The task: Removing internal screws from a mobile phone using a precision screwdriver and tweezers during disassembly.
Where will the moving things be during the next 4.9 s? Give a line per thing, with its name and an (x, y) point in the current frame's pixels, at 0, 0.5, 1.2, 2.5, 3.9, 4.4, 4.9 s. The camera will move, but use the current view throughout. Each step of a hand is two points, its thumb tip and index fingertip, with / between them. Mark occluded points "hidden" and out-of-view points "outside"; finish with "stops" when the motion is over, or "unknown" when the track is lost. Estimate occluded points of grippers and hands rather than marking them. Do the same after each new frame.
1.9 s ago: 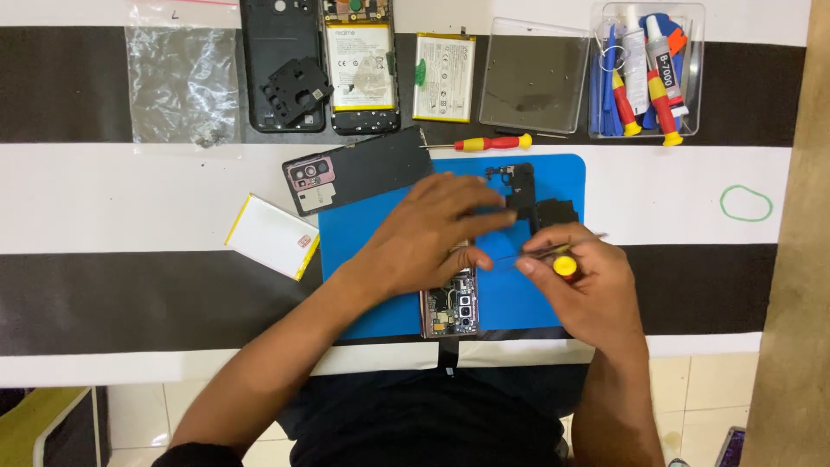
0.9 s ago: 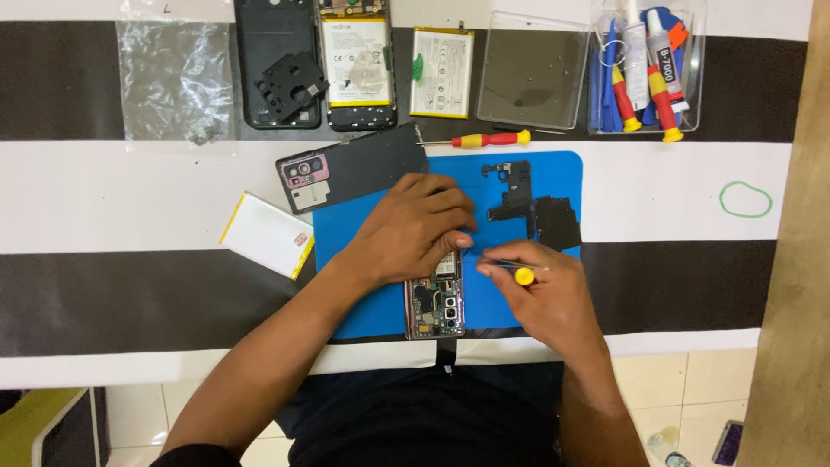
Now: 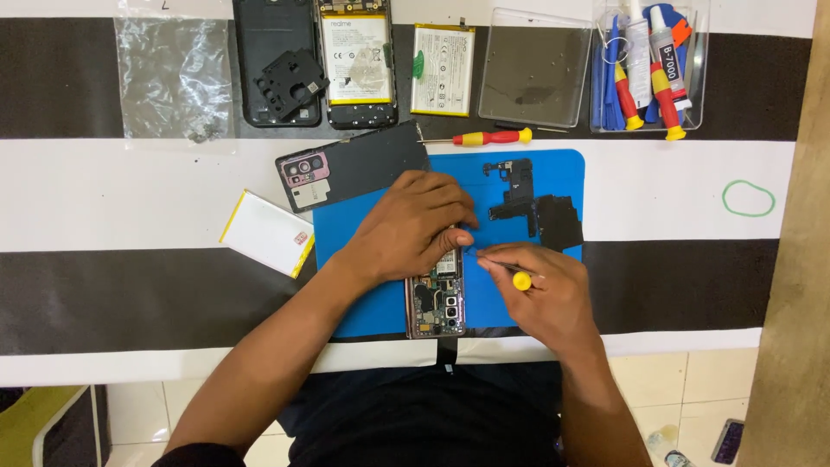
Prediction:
red and yellow precision screwdriver: (521, 280) (648, 147) (615, 162) (496, 263) (494, 185) stops
metal tweezers: (506, 266) (626, 127) hidden (383, 180) (414, 146) stops
left hand: (476, 240)/(469, 227) (474, 237)/(474, 227) (473, 234)/(483, 208) (417, 194)/(413, 185) (442, 174)/(435, 161) stops
right hand: (487, 261)/(482, 259) (584, 112)/(590, 120) (561, 152)/(566, 143) (466, 265)/(469, 225) (489, 181)/(508, 154) (491, 178)/(514, 150) (484, 176)/(510, 149)

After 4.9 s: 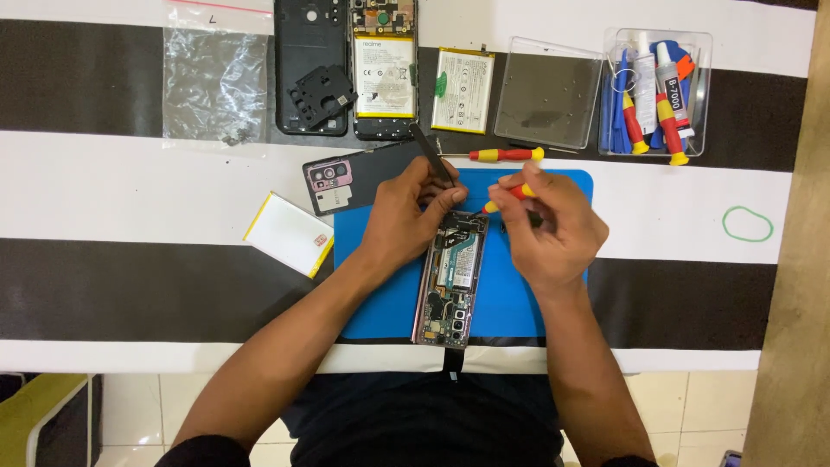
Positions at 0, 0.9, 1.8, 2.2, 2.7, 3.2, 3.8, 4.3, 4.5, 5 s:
red and yellow precision screwdriver: (508, 197) (502, 202) (456, 193) (507, 189) (502, 188) (502, 189) (495, 196) (499, 201) (503, 203) (506, 204)
metal tweezers: (434, 158) (428, 160) (421, 171) (421, 158) stops
right hand: (500, 190)/(526, 166) (513, 199)/(518, 189) (462, 219)/(470, 160) (498, 202)/(529, 152) (492, 202)/(518, 153) (493, 200)/(521, 154) (475, 211)/(512, 166) (502, 200)/(513, 187) (496, 206)/(522, 191) (504, 205)/(527, 192)

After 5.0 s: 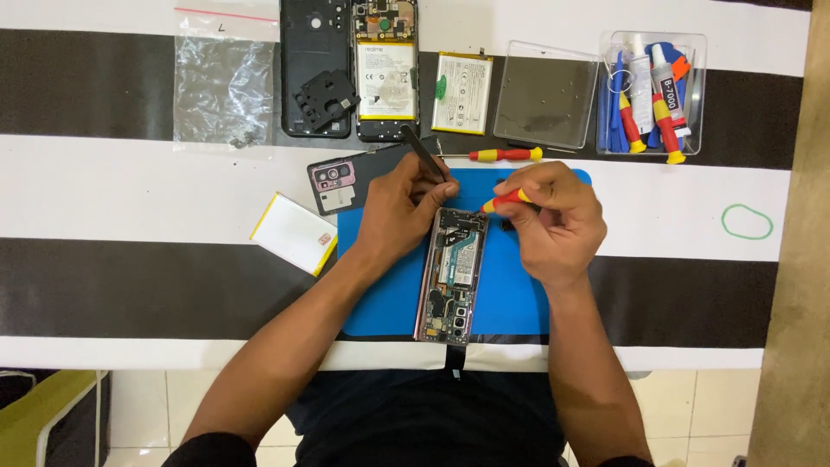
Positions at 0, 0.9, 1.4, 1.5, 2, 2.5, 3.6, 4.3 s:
metal tweezers: (425, 157) (428, 153) (427, 154) (427, 154) (428, 152) (426, 150) (430, 155) (440, 177)
left hand: (453, 181)/(443, 171) (455, 180)/(447, 170) (453, 181)/(446, 169) (453, 181)/(446, 169) (454, 178)/(446, 169) (454, 179)/(446, 168) (457, 186)/(449, 156) (461, 195)/(454, 192)
right hand: (502, 201)/(525, 188) (501, 200)/(519, 182) (518, 193)/(527, 180) (504, 196)/(521, 181) (514, 192)/(514, 184) (522, 188)/(531, 175) (491, 205)/(515, 185) (492, 203)/(518, 187)

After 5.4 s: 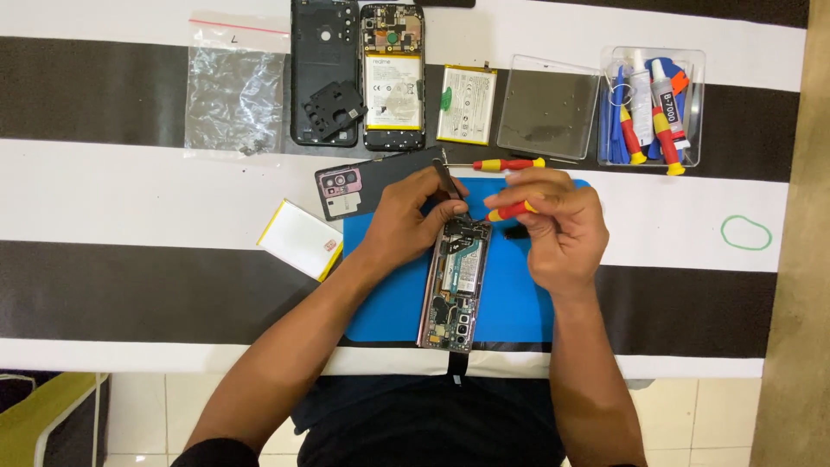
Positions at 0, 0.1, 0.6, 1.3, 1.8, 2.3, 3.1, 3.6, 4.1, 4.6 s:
red and yellow precision screwdriver: (510, 211) (509, 207) (511, 206) (540, 197) (539, 197) (540, 198) (537, 199) (535, 200) stops
left hand: (467, 201)/(461, 196) (466, 202)/(461, 197) (465, 200)/(459, 199) (465, 185)/(454, 189) (464, 187)/(457, 192) (468, 191)/(460, 189) (470, 192)/(459, 188) (461, 188)/(456, 189) stops
right hand: (521, 207)/(526, 207) (511, 208)/(531, 197) (503, 209)/(530, 194) (550, 191)/(576, 178) (550, 191)/(574, 175) (552, 191)/(577, 176) (549, 193)/(574, 177) (546, 193)/(570, 175) stops

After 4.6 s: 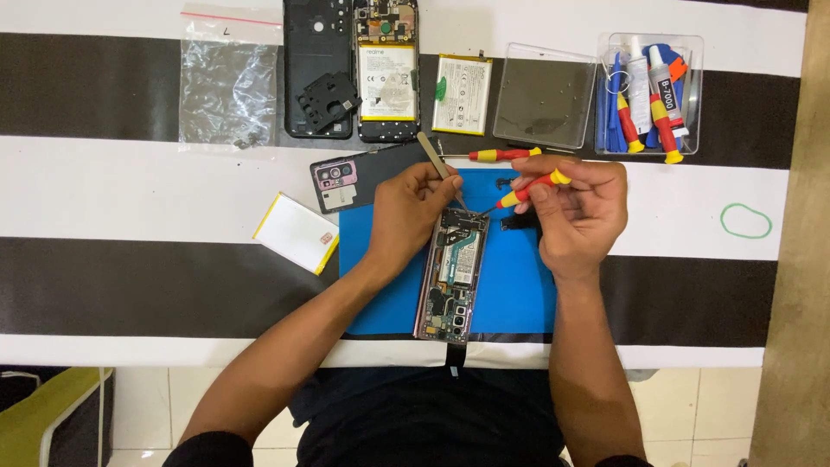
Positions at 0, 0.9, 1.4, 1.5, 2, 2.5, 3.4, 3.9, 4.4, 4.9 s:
red and yellow precision screwdriver: (527, 192) (522, 183) (526, 180) (530, 178) (537, 176) (541, 175) (615, 160) (529, 184) (498, 192) (499, 196)
metal tweezers: (441, 169) (446, 169) (448, 169) (450, 169) (447, 169) (444, 167) (505, 70) (380, 136) (407, 169) (414, 168)
left hand: (459, 178)/(456, 176) (462, 182)/(455, 176) (463, 183)/(456, 177) (464, 185)/(459, 176) (462, 177)/(461, 175) (457, 175)/(458, 172) (520, 79)/(517, 76) (404, 149)/(403, 137) (424, 173)/(420, 169) (429, 173)/(424, 169)
right hand: (539, 184)/(563, 164) (541, 164)/(560, 148) (547, 159)/(566, 143) (552, 156)/(573, 141) (563, 156)/(584, 141) (565, 157)/(584, 141) (651, 148)/(675, 138) (527, 180)/(554, 156) (496, 194)/(529, 164) (494, 195)/(522, 180)

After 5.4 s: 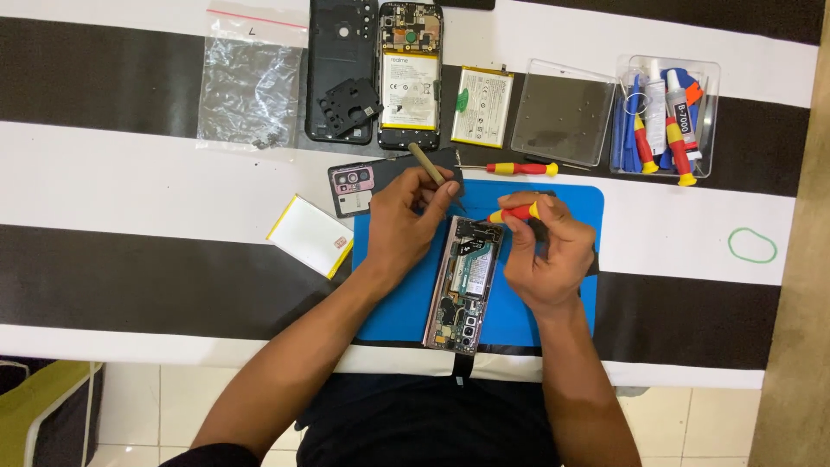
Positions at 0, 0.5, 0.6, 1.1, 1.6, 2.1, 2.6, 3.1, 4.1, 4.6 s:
red and yellow precision screwdriver: (514, 214) (503, 220) (496, 223) (500, 218) (500, 217) (502, 220) (504, 218) (499, 211) (509, 210) (506, 213)
right hand: (516, 209)/(541, 196) (503, 219)/(514, 217) (495, 223)/(503, 223) (502, 216)/(503, 217) (510, 211)/(508, 213) (505, 218)/(510, 214) (511, 216)/(519, 216) (504, 209)/(509, 201) (515, 210)/(532, 205) (507, 212)/(527, 210)

